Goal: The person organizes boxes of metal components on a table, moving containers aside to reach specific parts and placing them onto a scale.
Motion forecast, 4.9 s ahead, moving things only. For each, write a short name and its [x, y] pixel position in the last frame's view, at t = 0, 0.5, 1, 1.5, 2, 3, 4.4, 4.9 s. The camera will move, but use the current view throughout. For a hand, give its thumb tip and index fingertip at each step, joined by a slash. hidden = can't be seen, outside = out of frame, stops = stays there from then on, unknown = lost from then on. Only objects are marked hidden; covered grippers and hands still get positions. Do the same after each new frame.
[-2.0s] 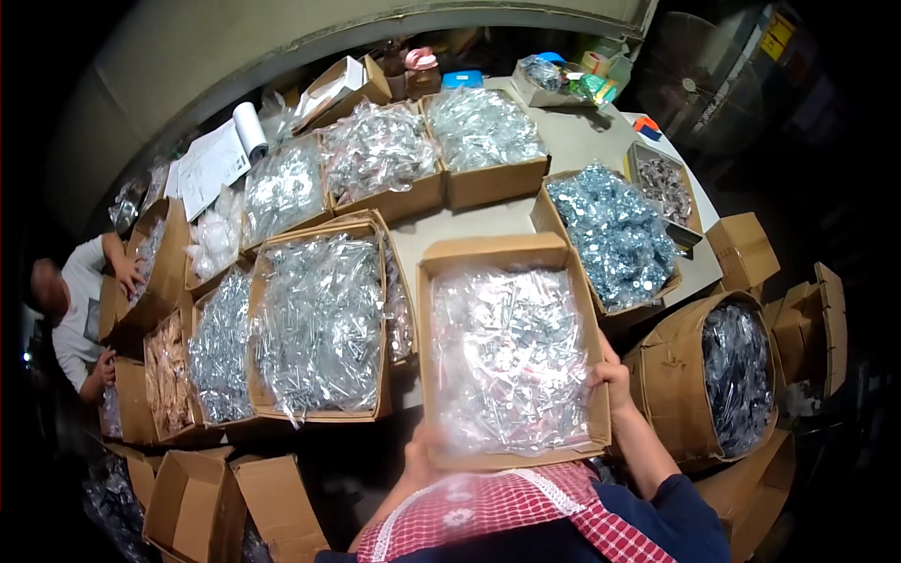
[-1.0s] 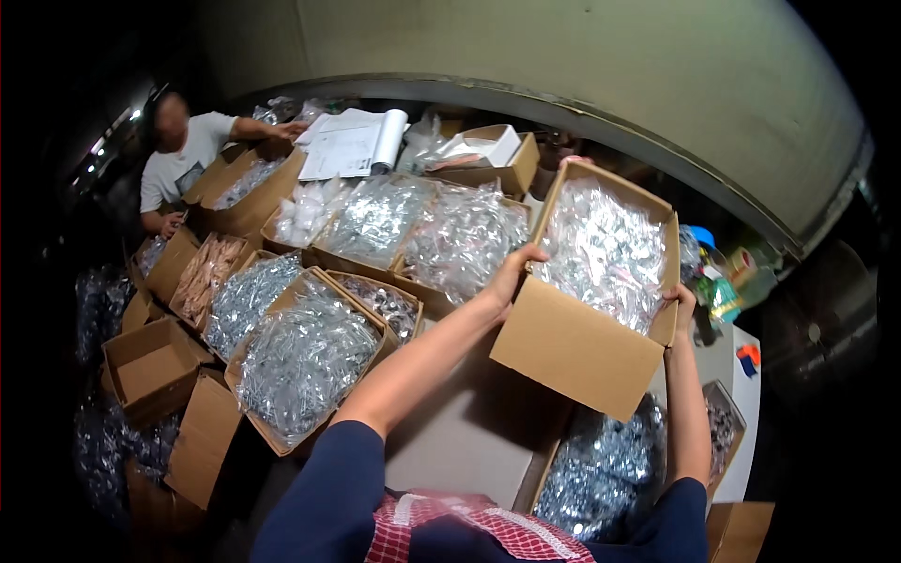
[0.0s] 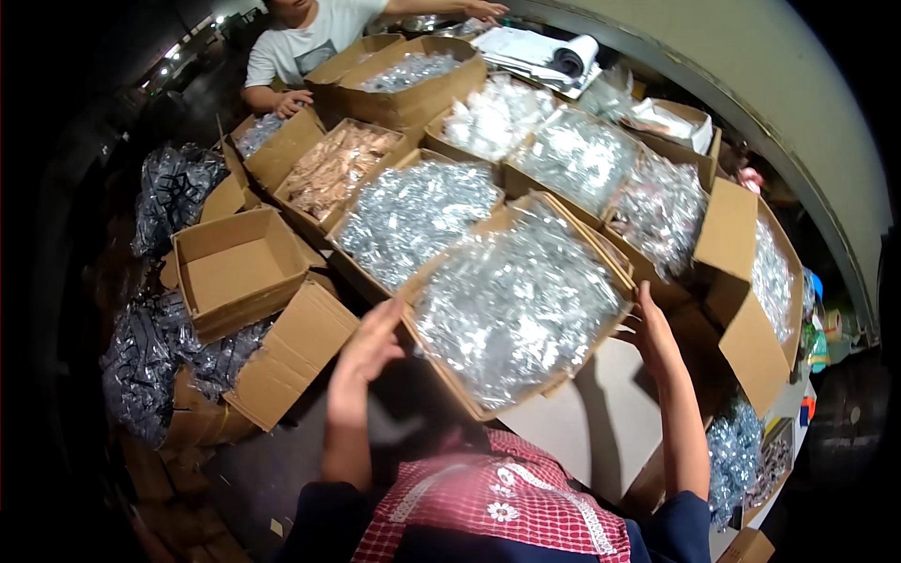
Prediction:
shallow cardboard box of bagged grey screws: [514, 310] [539, 315] [633, 429] [633, 389] [630, 362] stops
cardboard box of bluish metal parts: [732, 457] [732, 457] [732, 457] [732, 457] [732, 457] [732, 457] [715, 470] [719, 464]
left hand: [399, 297]/[400, 294] [453, 330]/[449, 297] [564, 456]/[564, 409] [586, 405]/[565, 374] [558, 295]/[541, 242] [569, 309]/[564, 262] [678, 457]/[660, 450] [671, 449]/[678, 418]
right hand: [644, 287]/[613, 291] [653, 282]/[635, 271] [717, 404]/[710, 390] [709, 372]/[706, 368] [576, 410]/[602, 371] [670, 386]/[698, 371] [733, 493]/[726, 486] [732, 497]/[723, 484]

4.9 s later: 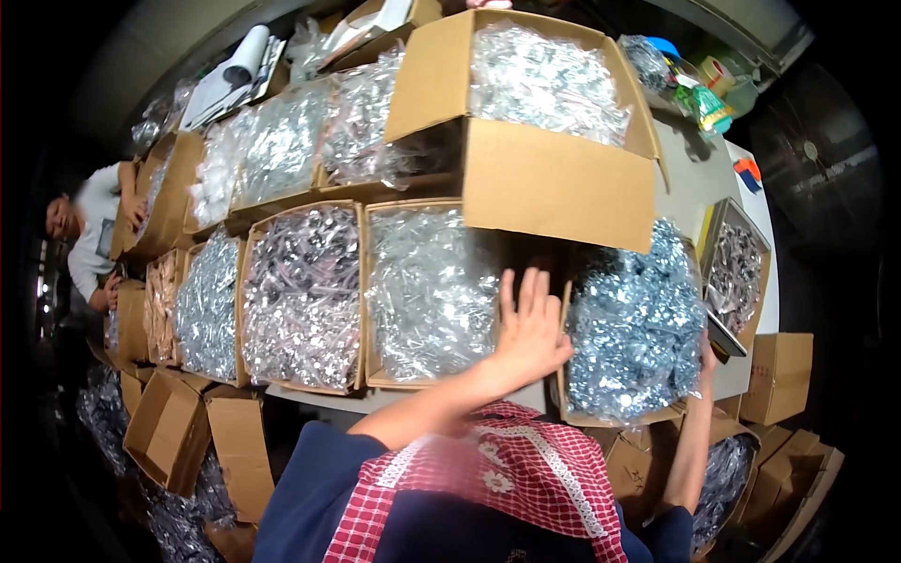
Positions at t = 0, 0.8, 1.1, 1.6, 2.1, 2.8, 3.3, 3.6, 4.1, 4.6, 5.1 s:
cardboard box of bluish metal parts: [636, 327] [575, 330] [558, 327] [561, 313] [558, 317] [562, 308] [558, 314] stops
left hand: [565, 340]/[548, 303] [475, 326]/[472, 310] [479, 320]/[480, 303] [487, 316]/[483, 304] [488, 314]/[482, 302] [488, 315]/[482, 303] [487, 314]/[481, 304] [487, 315]/[480, 301] [487, 316]/[479, 305] [487, 316]/[481, 303] [487, 313]/[486, 301]
right hand: [705, 334]/[685, 323] [634, 317]/[629, 281] [635, 301]/[621, 275] [643, 283]/[615, 266] [644, 287]/[617, 266] [628, 280]/[615, 261] [621, 281]/[604, 260] [622, 285]/[605, 262] [622, 290]/[605, 263] [628, 294]/[602, 266] [626, 288]/[617, 268]

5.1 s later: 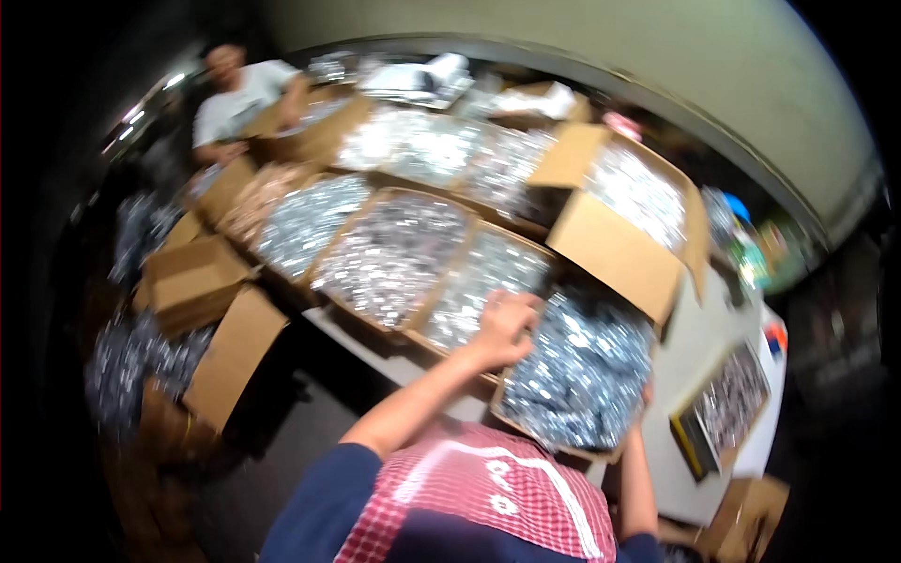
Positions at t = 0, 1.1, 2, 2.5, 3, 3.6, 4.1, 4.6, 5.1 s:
cardboard box of bluish metal parts: [577, 372] [582, 369] hidden hidden hidden hidden hidden [612, 383] [612, 383]
cardboard box of bagged wooden dowels: [259, 200] [259, 200] [259, 200] [259, 200] [259, 200] [257, 213] [262, 214] [246, 206] [239, 196]
deep cardboard box of small hardware packets: [215, 183] [215, 183] [215, 183] [208, 191] [210, 183] [213, 166] stops
left hand: [527, 337]/[532, 325] [510, 417]/[504, 408] [328, 271]/[340, 268] [206, 222]/[203, 211] [212, 221]/[203, 208] [219, 197]/[215, 180] [238, 225]/[239, 215] [224, 209]/[224, 209] [281, 228]/[285, 224]
right hand: [635, 381]/[634, 365] [661, 322]/[650, 321] [653, 318]/[667, 316] [276, 182]/[273, 179] [243, 194]/[256, 178] [266, 169]/[270, 155] [306, 182]/[315, 171] [286, 180]/[294, 170] [348, 226]/[366, 208]

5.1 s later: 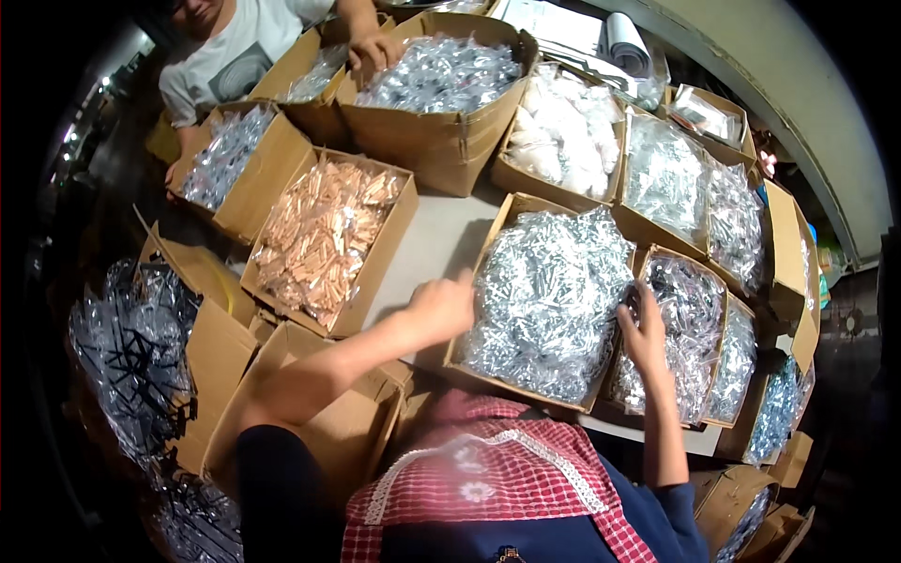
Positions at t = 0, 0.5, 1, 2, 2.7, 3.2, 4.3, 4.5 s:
shallow cardboard box of bagged grey screws: [732, 359] [732, 359] [732, 359] [732, 359] [709, 365] [710, 398] [684, 419] [683, 434]
cardboard box of shiny parts in pinkish bags: [679, 335] [679, 335] [679, 335] [679, 335] [657, 334] [656, 334] [678, 345] [678, 345]
cardboard box heaped with bright silver screws: [546, 303] [549, 304] [511, 310] [391, 228] stops
left hand: [467, 290]/[460, 275] [463, 321]/[455, 311] [417, 319]/[411, 311] [555, 361]/[555, 346] [601, 305]/[592, 296] [603, 307]/[593, 294] [638, 442]/[629, 435] [649, 447]/[639, 430]
right hand: [624, 305]/[641, 277] [606, 318]/[623, 287] [574, 332]/[572, 296] [730, 363]/[743, 344] [720, 411]/[735, 396] [728, 441]/[730, 436] [678, 479]/[674, 459] [666, 489]/[664, 482]

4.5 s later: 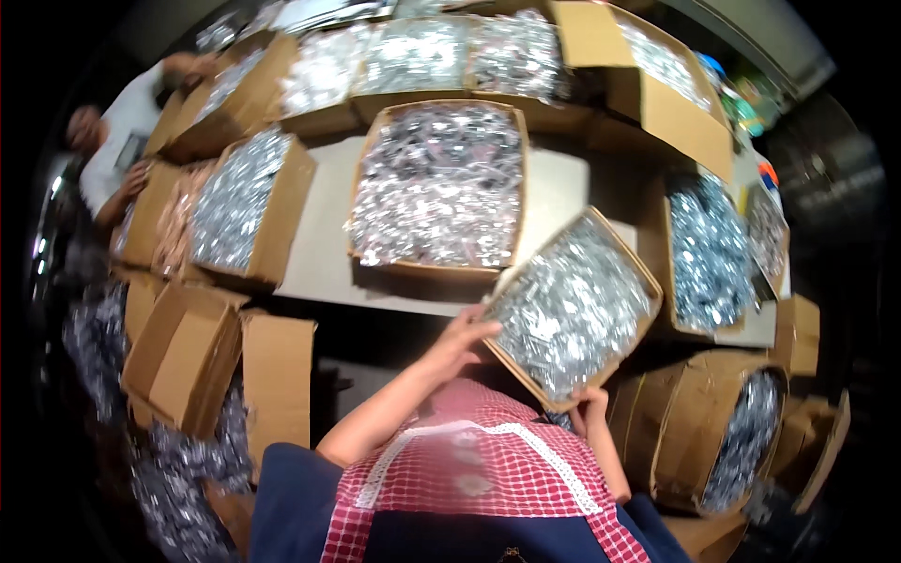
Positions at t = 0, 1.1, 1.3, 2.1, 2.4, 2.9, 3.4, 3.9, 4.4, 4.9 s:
shallow cardboard box of bagged grey screws: [570, 310] [227, 197] [212, 194] [205, 196] [205, 196] [205, 196] [205, 196] [205, 196] [205, 196] [218, 187]
cardboard box of bluish metal parts: [707, 253] [707, 253] [707, 253] [707, 253] [707, 253] [713, 267] [714, 268] [731, 242] stops
cardboard box of shiny parts in pinkish bags: [438, 187] [438, 187] [438, 187] [445, 191] [523, 203] [618, 217] [625, 215] [631, 209] stops
left hand: [492, 325]/[492, 312] [180, 270]/[192, 250] [166, 249]/[179, 242] [368, 158]/[378, 141] [446, 169]/[447, 151] [560, 178]/[545, 155] [582, 187]/[552, 156] [545, 213]/[539, 195] [166, 280]/[165, 282] [175, 246]/[181, 260]
right hand: [580, 391]/[578, 383] [286, 202]/[287, 190] [250, 195]/[255, 191] [528, 202]/[539, 181] [607, 224]/[610, 204] [706, 317]/[712, 311] [718, 303]/[717, 306] [740, 267]/[743, 259] [354, 128]/[357, 121] [268, 112]/[275, 124]

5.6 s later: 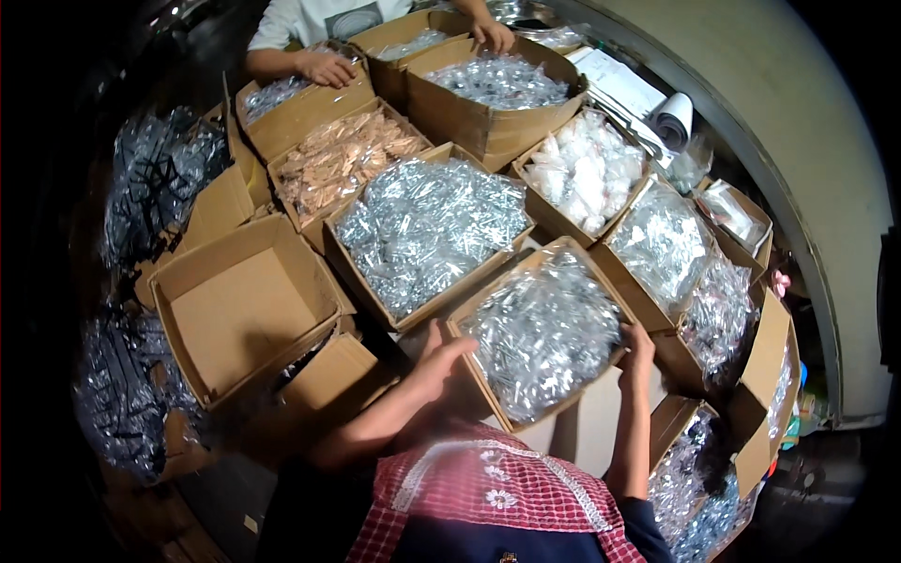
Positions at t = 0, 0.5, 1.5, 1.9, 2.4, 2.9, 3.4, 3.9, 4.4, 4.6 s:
shallow cardboard box of bagged grey screws: [542, 334] [538, 313] [538, 313] [538, 313] [538, 313] [538, 313] [538, 313] [538, 313] hidden hidden
cardboard box heaped with bright silver screws: [427, 232] [423, 226] [485, 257] [485, 257] [485, 257] [485, 257] [485, 257] [485, 257] [485, 257] hidden
left hand: [475, 342]/[445, 320] [384, 330]/[373, 330] [603, 458]/[605, 457] [743, 440]/[740, 404] [760, 401]/[737, 405] [747, 404]/[734, 402] [767, 412]/[741, 417] [765, 371]/[755, 358] [792, 366]/[786, 356] [822, 384]/[819, 372]
right hand: [630, 326]/[622, 326] [582, 369]/[574, 367] [729, 472]/[731, 462] [764, 466]/[767, 460] [772, 427]/[759, 416] [760, 429]/[762, 430] [759, 435]/[756, 420] [763, 435]/[759, 421] [763, 434]/[761, 424] [777, 445]/[777, 433]

